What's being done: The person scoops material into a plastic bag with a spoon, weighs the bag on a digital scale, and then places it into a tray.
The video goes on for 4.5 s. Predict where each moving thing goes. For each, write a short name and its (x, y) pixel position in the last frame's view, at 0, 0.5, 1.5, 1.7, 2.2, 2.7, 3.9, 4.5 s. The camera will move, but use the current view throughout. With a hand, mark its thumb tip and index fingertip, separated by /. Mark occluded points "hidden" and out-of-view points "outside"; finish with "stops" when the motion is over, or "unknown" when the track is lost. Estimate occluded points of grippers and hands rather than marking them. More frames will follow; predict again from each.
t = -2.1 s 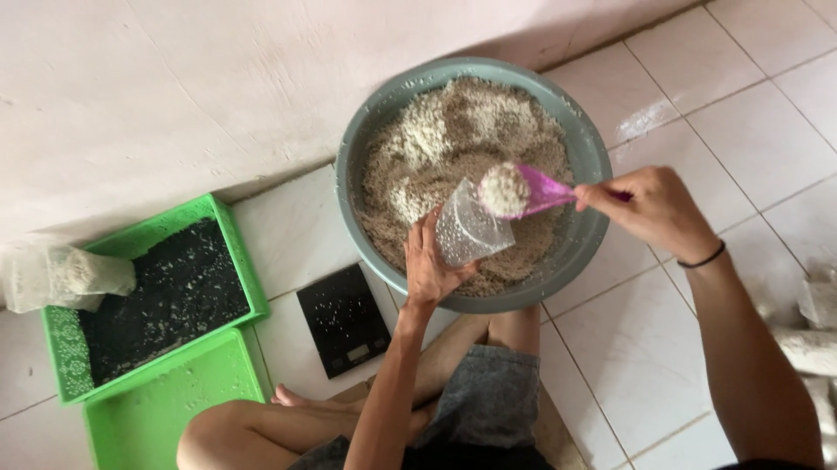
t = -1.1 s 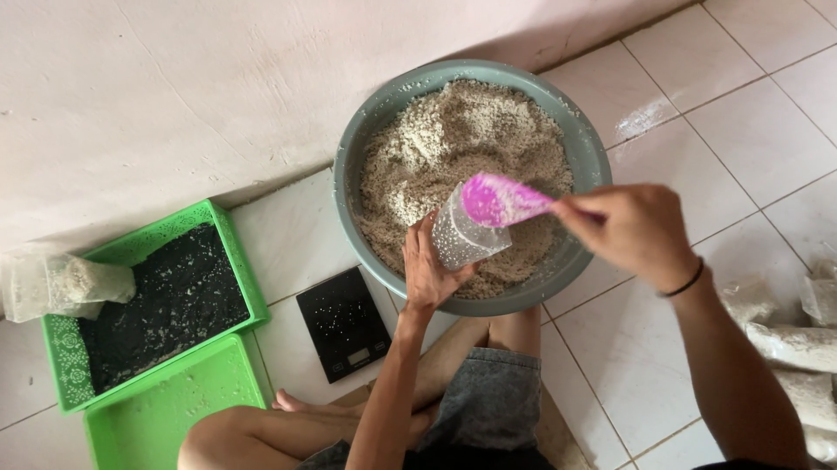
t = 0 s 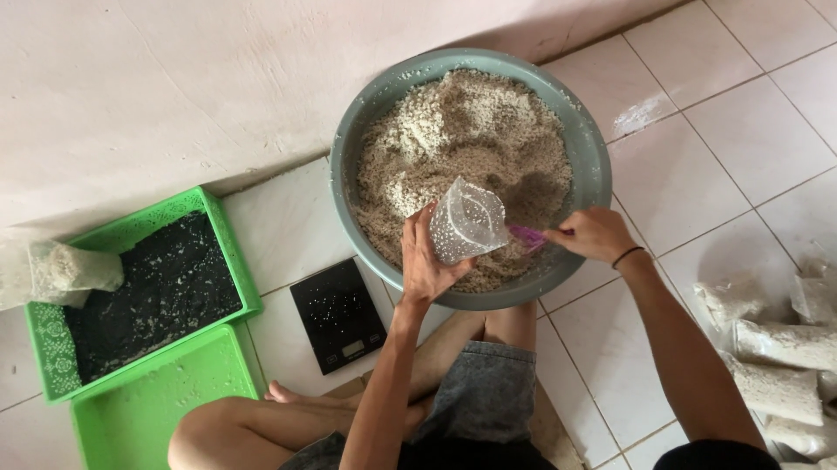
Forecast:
pink plastic scoop: (530, 236) (565, 178) (513, 205) (516, 202) (543, 179) (528, 231) (555, 189) (506, 213)
right hand: (548, 233)/(577, 249) (600, 187)/(600, 206) (542, 210)/(555, 212) (541, 215)/(555, 215) (580, 194)/(577, 203) (543, 228)/(558, 235) (592, 196)/(590, 210) (529, 215)/(551, 226)

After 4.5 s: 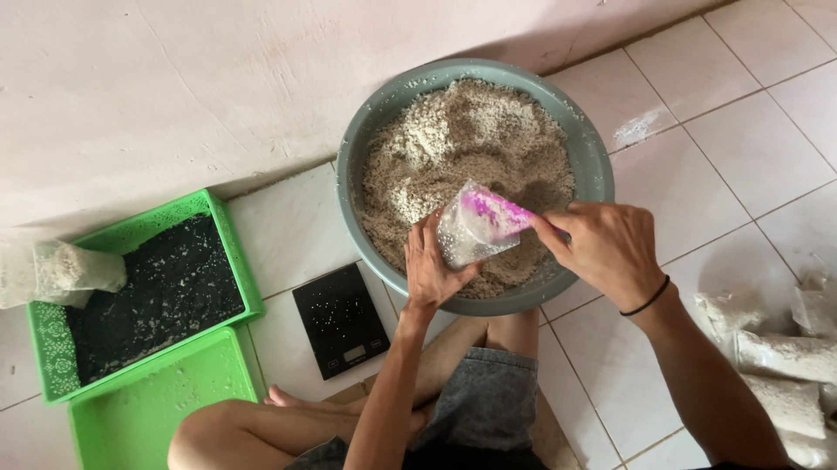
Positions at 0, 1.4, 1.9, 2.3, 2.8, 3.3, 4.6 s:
pink plastic scoop: (511, 215) (534, 248) (542, 242) (570, 188) (535, 200) (517, 209) (534, 245)
right hand: (534, 218)/(556, 229) (550, 240)/(575, 251) (558, 238)/(594, 255) (599, 199)/(594, 210) (561, 210)/(572, 219) (545, 218)/(553, 216) (549, 240)/(571, 251)

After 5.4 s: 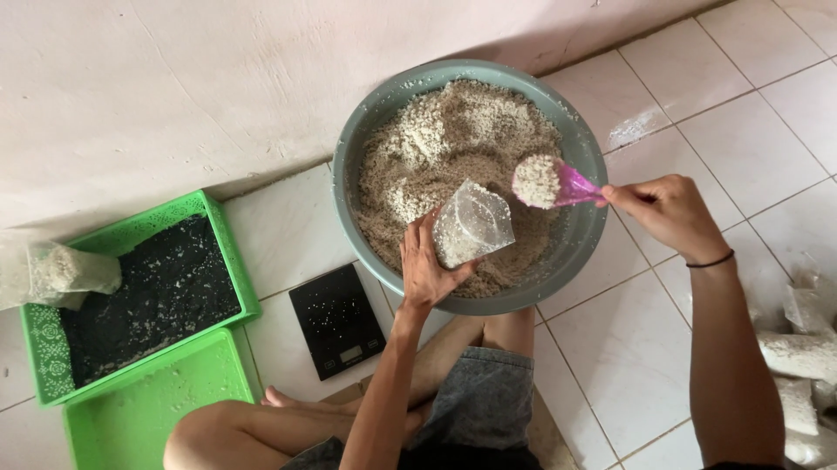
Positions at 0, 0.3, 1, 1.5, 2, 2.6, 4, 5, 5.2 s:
pink plastic scoop: (574, 187) (547, 195) (517, 212) (559, 174) (529, 237) (532, 242) (521, 206) (551, 254) (551, 254)
right hand: (607, 199)/(600, 207) (581, 203)/(581, 216) (547, 222)/(554, 219) (583, 192)/(584, 208) (541, 235)/(556, 247) (549, 238)/(585, 253) (543, 222)/(550, 216) (509, 251)/(511, 240) (488, 257)/(491, 249)

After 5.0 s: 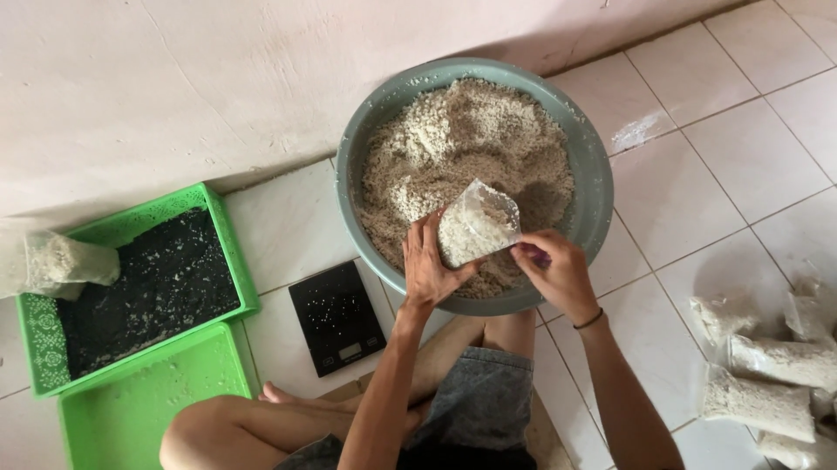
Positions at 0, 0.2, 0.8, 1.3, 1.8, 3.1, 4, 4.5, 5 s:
clear plastic bag of granular material: (476, 226) (471, 229) (458, 228) (472, 224) (463, 228) (324, 315) (338, 304) stops
left hand: (481, 262)/(442, 209) (483, 269)/(441, 207) (432, 203)/(433, 197) (441, 208)/(442, 207) (436, 225)/(433, 222) (296, 328)/(294, 331) (302, 341)/(303, 326) (297, 344)/(303, 337) (304, 346)/(304, 335)
right hand: (514, 251)/(516, 240) (492, 258)/(496, 249) (494, 232)/(495, 228) (506, 227)/(506, 221) (486, 239)/(489, 236) (336, 312)/(342, 313) (366, 308)/(362, 299) stops

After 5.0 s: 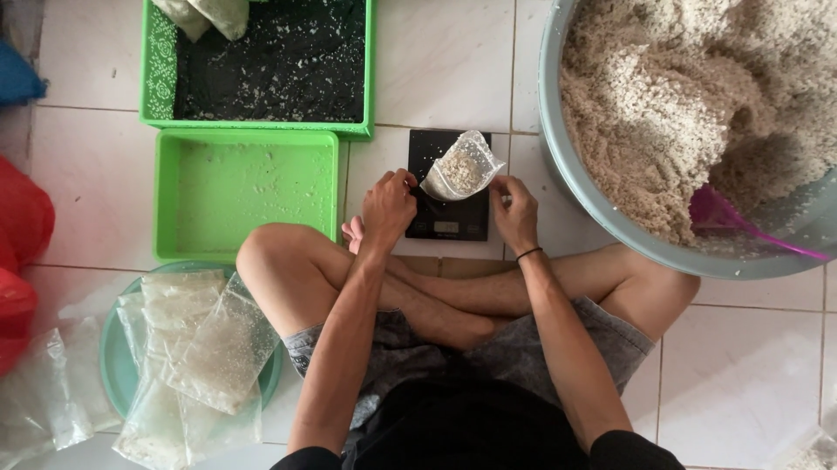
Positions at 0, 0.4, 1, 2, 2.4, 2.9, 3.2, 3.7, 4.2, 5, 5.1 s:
pink plastic scoop: (726, 217) (726, 217) (726, 217) (706, 210) (700, 216) (720, 202) (732, 210) outside outside (787, 181) (727, 209)
clear plastic bag of granular material: (460, 168) (461, 168) (523, 160) (711, 136) (705, 134) (718, 133) (708, 134) (716, 132) (707, 135) (715, 136) (717, 135)
left hand: (406, 196)/(412, 184) (430, 187)/(431, 165) (486, 132)/(492, 129) (708, 198)/(674, 111) (711, 192)/(681, 100) (711, 184)/(701, 104) (704, 187)/(688, 106) (705, 186)/(675, 106) (705, 183)/(671, 110) (702, 185)/(678, 110) (700, 186)/(678, 110)
right hand: (492, 188)/(490, 180) (490, 181)/(493, 170) (571, 175)/(569, 168) (752, 196)/(763, 192) (752, 223)/(763, 233) (778, 213)/(782, 231) (796, 214)/(809, 260) outside outside (817, 217)/(816, 226) (757, 228)/(757, 233)

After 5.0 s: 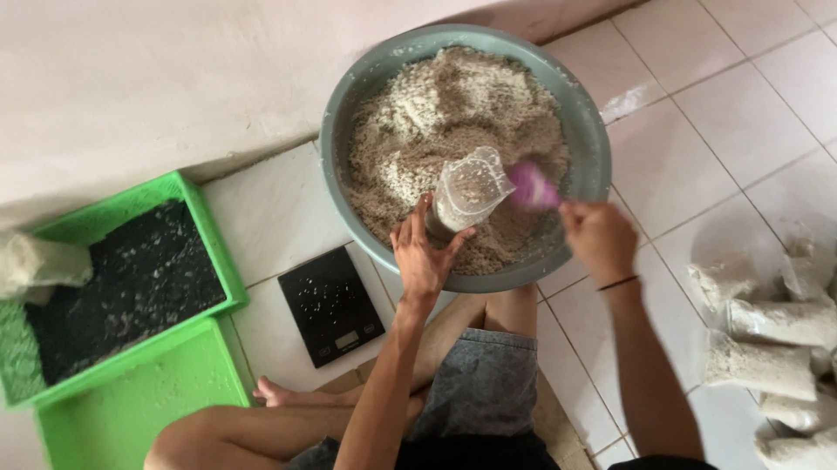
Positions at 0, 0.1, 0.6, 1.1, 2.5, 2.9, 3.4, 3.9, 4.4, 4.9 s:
pink plastic scoop: (540, 191) (526, 221) (537, 224) stops
clear plastic bag of granular material: (468, 193) (469, 192) (469, 198) (466, 195) (323, 296) (334, 291) (334, 291) (334, 291) (321, 297) (322, 297)
left hand: (476, 232)/(429, 194) (476, 233)/(429, 194) (439, 197)/(436, 182) (442, 192)/(441, 191) (295, 311)/(292, 310) (287, 326)/(286, 313) (290, 336)/(299, 322) (295, 343)/(270, 303) (337, 333)/(290, 273) (325, 309)/(301, 287)
right hand: (564, 210)/(570, 214) (546, 228)/(550, 230) (492, 214)/(499, 208) (498, 201)/(501, 198) (342, 291)/(339, 289) (382, 291)/(378, 275) (379, 293)/(373, 286) (375, 297)/(370, 286) (331, 331)/(321, 266) (317, 315)/(315, 283)

